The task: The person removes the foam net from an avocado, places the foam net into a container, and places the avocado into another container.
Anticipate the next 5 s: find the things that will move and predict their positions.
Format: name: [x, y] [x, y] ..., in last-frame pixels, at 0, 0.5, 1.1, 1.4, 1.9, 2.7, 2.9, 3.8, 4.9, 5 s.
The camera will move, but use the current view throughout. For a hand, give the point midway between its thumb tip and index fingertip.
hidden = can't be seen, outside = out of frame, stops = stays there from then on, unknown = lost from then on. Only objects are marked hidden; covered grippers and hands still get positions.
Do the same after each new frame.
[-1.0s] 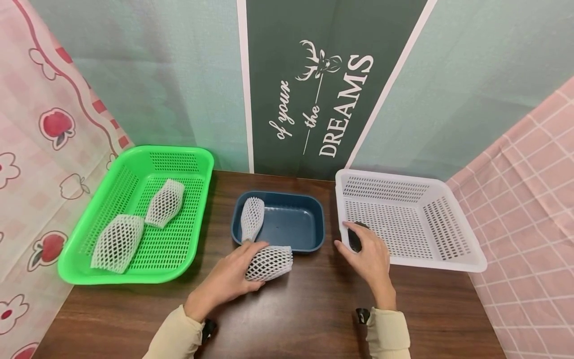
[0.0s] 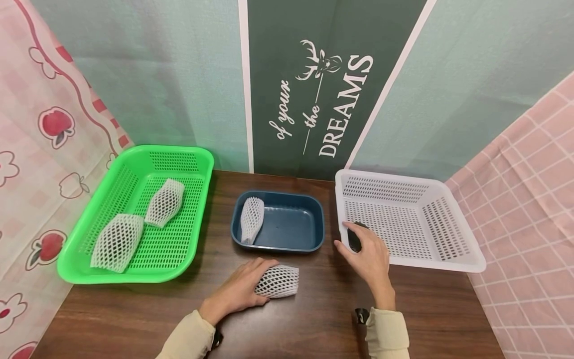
dark green avocado: [274, 281] [274, 281] [273, 279] [274, 279] [272, 279] [274, 278] [275, 278] [278, 277] [286, 278] [287, 278]
left hand: [278, 285] [278, 285] [277, 281] [276, 280] [270, 283] [266, 282] [265, 282] [266, 283] [265, 276] [264, 275]
right hand: [347, 234] [349, 234] [340, 239] [329, 248] [311, 263] [294, 281] [293, 281] [286, 280] stops

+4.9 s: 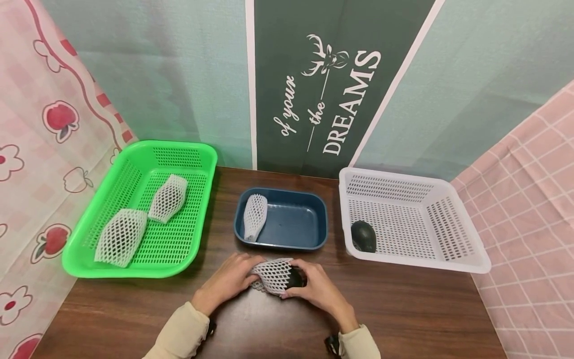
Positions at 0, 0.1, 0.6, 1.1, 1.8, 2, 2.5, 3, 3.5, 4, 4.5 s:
white foam net: [272, 275] [271, 275] [271, 271] [264, 260] [264, 250] [264, 246] [265, 238] [267, 226] [271, 221] [271, 215] [273, 210]
dark green avocado: [289, 276] [290, 276] [293, 273] [301, 263] [310, 255] [321, 247] [346, 234] [368, 230] [383, 229] [388, 228] [390, 231]
left hand: [268, 274] [267, 273] [264, 269] [257, 261] [256, 251] [257, 244] [255, 237] [258, 225] [261, 222] [262, 218] [268, 208]
right hand: [289, 282] [290, 282] [293, 276] [307, 266] [320, 259] [331, 252] [359, 239] [380, 235] [396, 233] [399, 230] [401, 228]

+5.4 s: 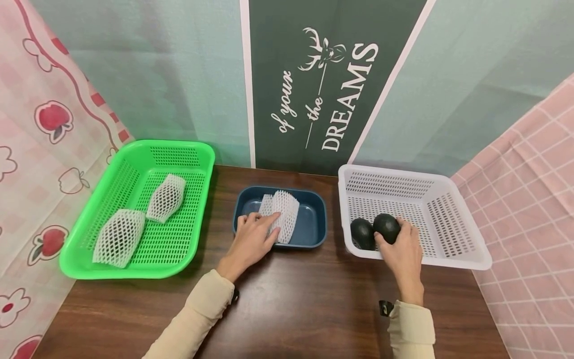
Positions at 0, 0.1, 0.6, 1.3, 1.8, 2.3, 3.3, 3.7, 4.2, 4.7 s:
white foam net: [284, 215] [286, 216] [291, 216] [300, 222] stops
white foam net: [267, 206] [268, 207] [270, 210] [269, 218] stops
left hand: [284, 222] [285, 225] [288, 223] [275, 223] [261, 218] [238, 213] [201, 206] [185, 207] [156, 210] [140, 217]
right hand: [398, 228] [398, 228] [397, 229] [395, 228] [391, 231] [392, 228] [377, 226] [362, 227] [352, 228] [351, 227]

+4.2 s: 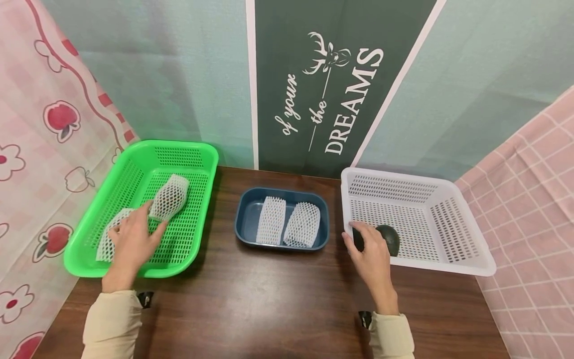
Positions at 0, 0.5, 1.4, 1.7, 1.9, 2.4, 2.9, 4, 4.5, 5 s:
white foam net: [113, 232] [113, 232] [131, 228] [133, 228] [134, 230] [137, 231] [139, 230] [144, 209] [181, 209] [211, 212]
dark green avocado: hidden hidden [129, 229] [132, 229] [134, 230] [135, 230] [136, 229] [141, 213] [179, 212] [208, 216]
left hand: [159, 210] [144, 216] [132, 225] [134, 229] [137, 229] [137, 231] [137, 230] [144, 212] [182, 212] [212, 218]

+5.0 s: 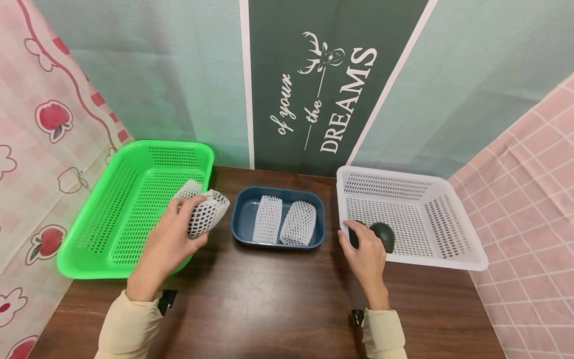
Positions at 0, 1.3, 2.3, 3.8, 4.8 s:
white foam net: [207, 213] [271, 266] [274, 268] [269, 272] [268, 273]
dark green avocado: [204, 216] [268, 267] [271, 268] [272, 270] [278, 271]
left hand: [208, 218] [275, 272] [274, 268] [266, 272] [264, 274]
right hand: [349, 228] [352, 230] [329, 249] [296, 272] [287, 275]

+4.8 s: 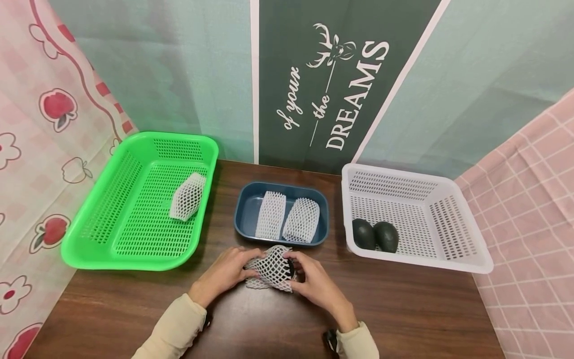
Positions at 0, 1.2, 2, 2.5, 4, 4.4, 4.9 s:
white foam net: [271, 269] [266, 267] [261, 253] [256, 250] [251, 216] [255, 207] [251, 192]
dark green avocado: [281, 268] [290, 269] [313, 251] [330, 242] [404, 226] [409, 228] [409, 227]
left hand: [267, 270] [259, 265] [248, 252] [245, 248] [246, 212] [249, 211] [254, 208]
right hand: [289, 272] [288, 273] [321, 258] [340, 251] [413, 230] [419, 231] [422, 227]

